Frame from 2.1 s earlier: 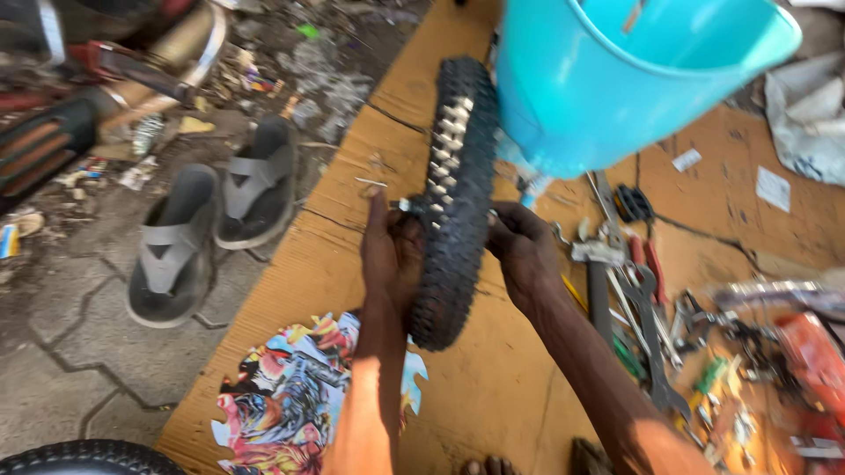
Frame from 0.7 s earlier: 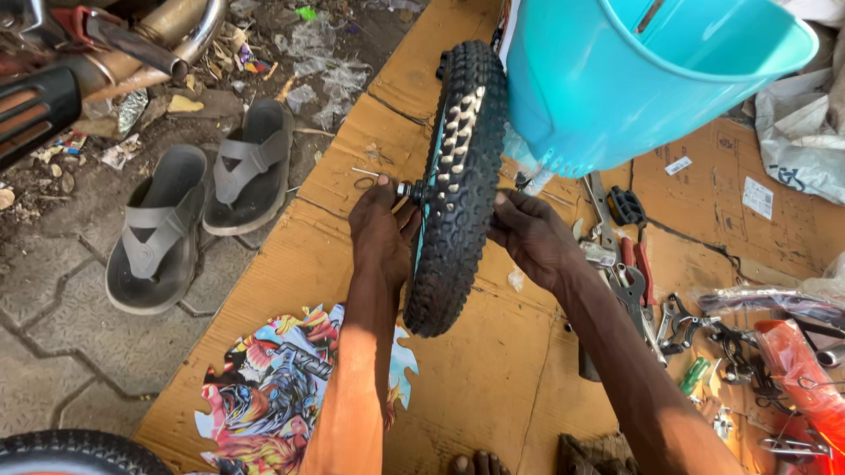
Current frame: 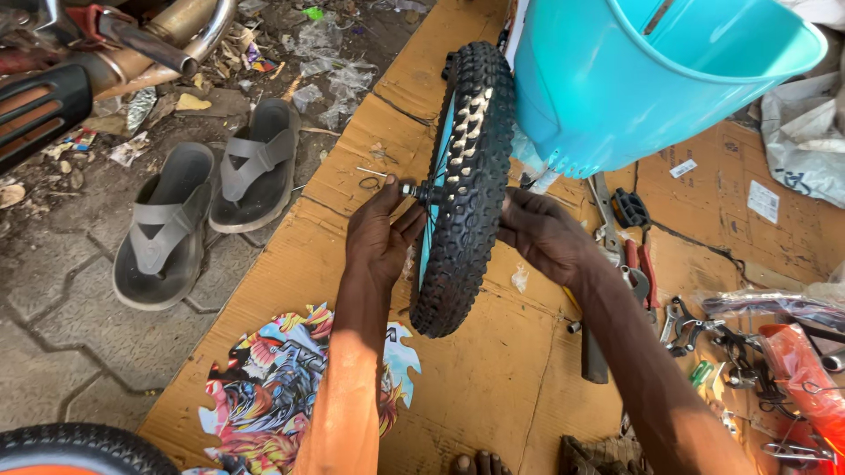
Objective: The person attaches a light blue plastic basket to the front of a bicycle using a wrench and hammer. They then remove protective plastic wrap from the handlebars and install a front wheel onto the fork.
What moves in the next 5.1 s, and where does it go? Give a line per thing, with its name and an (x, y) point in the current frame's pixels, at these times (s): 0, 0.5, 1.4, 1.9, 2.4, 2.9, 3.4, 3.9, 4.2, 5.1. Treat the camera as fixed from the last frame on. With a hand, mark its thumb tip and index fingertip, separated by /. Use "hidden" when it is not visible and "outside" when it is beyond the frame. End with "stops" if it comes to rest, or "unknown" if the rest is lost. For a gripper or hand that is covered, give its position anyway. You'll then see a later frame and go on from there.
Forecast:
black knobby bicycle wheel with blue rim: (462, 190) (456, 189) (451, 192) (458, 193) (461, 195) (463, 195) (461, 196) (459, 194) (458, 196) (444, 211)
silver hex axle nut: hidden hidden (499, 315) (500, 348) stops
left hand: (390, 177)/(405, 185) (408, 179)/(412, 183) (411, 181)/(413, 189) (410, 187)/(407, 204) (409, 177)/(401, 197) (406, 179)/(404, 198) (400, 180)/(403, 202) (399, 174)/(401, 203) (408, 168)/(400, 200) (403, 168)/(390, 207)
right hand: (501, 205)/(484, 192) (491, 206)/(487, 200) (492, 316)/(489, 314) (508, 222)/(508, 222) (508, 228)/(515, 227) (507, 223)/(510, 223) (507, 225)/(513, 227) (507, 220)/(508, 223) (506, 222)/(506, 220) (494, 218)/(489, 216)

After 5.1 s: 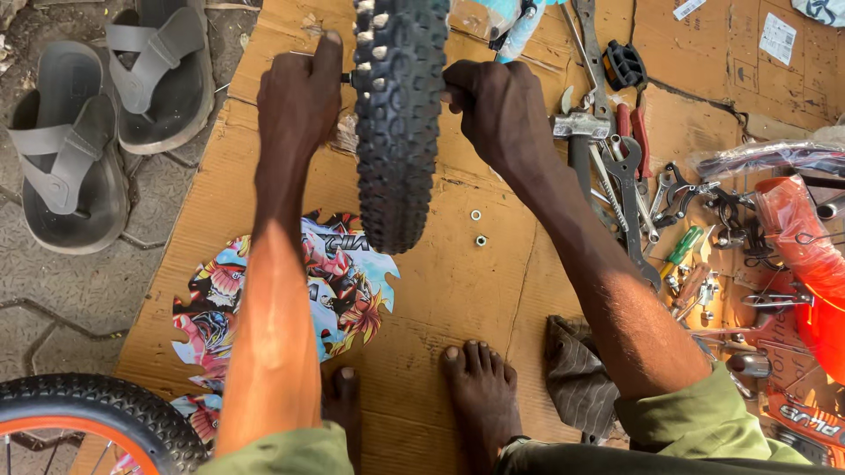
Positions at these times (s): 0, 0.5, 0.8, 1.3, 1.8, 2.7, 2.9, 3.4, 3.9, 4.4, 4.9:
black knobby bicycle wheel with blue rim: (399, 86) (398, 82) (406, 81) (403, 78) (414, 71) (394, 78) (405, 77) (422, 83) stops
left hand: (337, 32)/(334, 90) (340, 49)/(334, 106) (339, 25)/(339, 69) (351, 11)/(337, 52) (339, 62)/(344, 79) (334, 55)/(338, 80) (335, 56)/(338, 93) (329, 52)/(337, 74) (317, 36)/(333, 79) (350, 106)/(348, 97) (321, 68)/(341, 100)
right hand: (460, 87)/(453, 86) (456, 89)/(452, 87) (458, 88)/(453, 86) (457, 90)/(456, 90) (466, 90)/(471, 98) (449, 80)/(443, 102) stops

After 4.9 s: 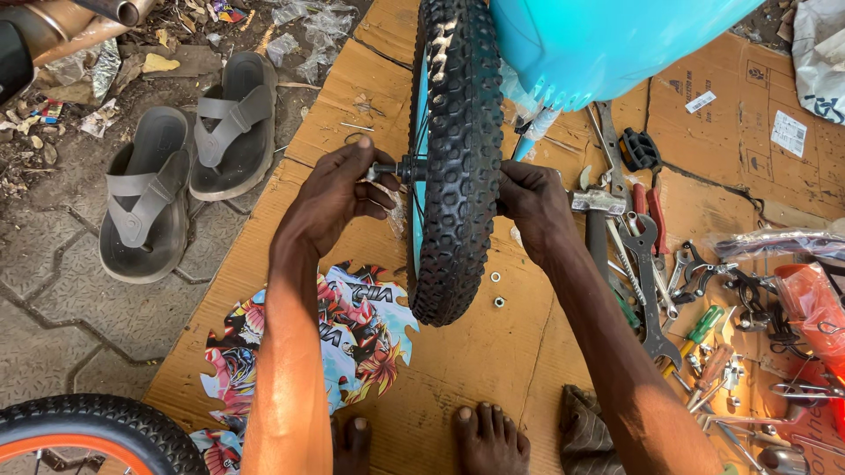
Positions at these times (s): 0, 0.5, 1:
black knobby bicycle wheel with blue rim: (456, 162) (431, 155) (422, 95)
left hand: (369, 145)/(383, 170) (322, 59)/(340, 66) (529, 136)/(561, 109)
right hand: (489, 173)/(475, 176) (496, 157)/(482, 160) (522, 150)/(487, 135)

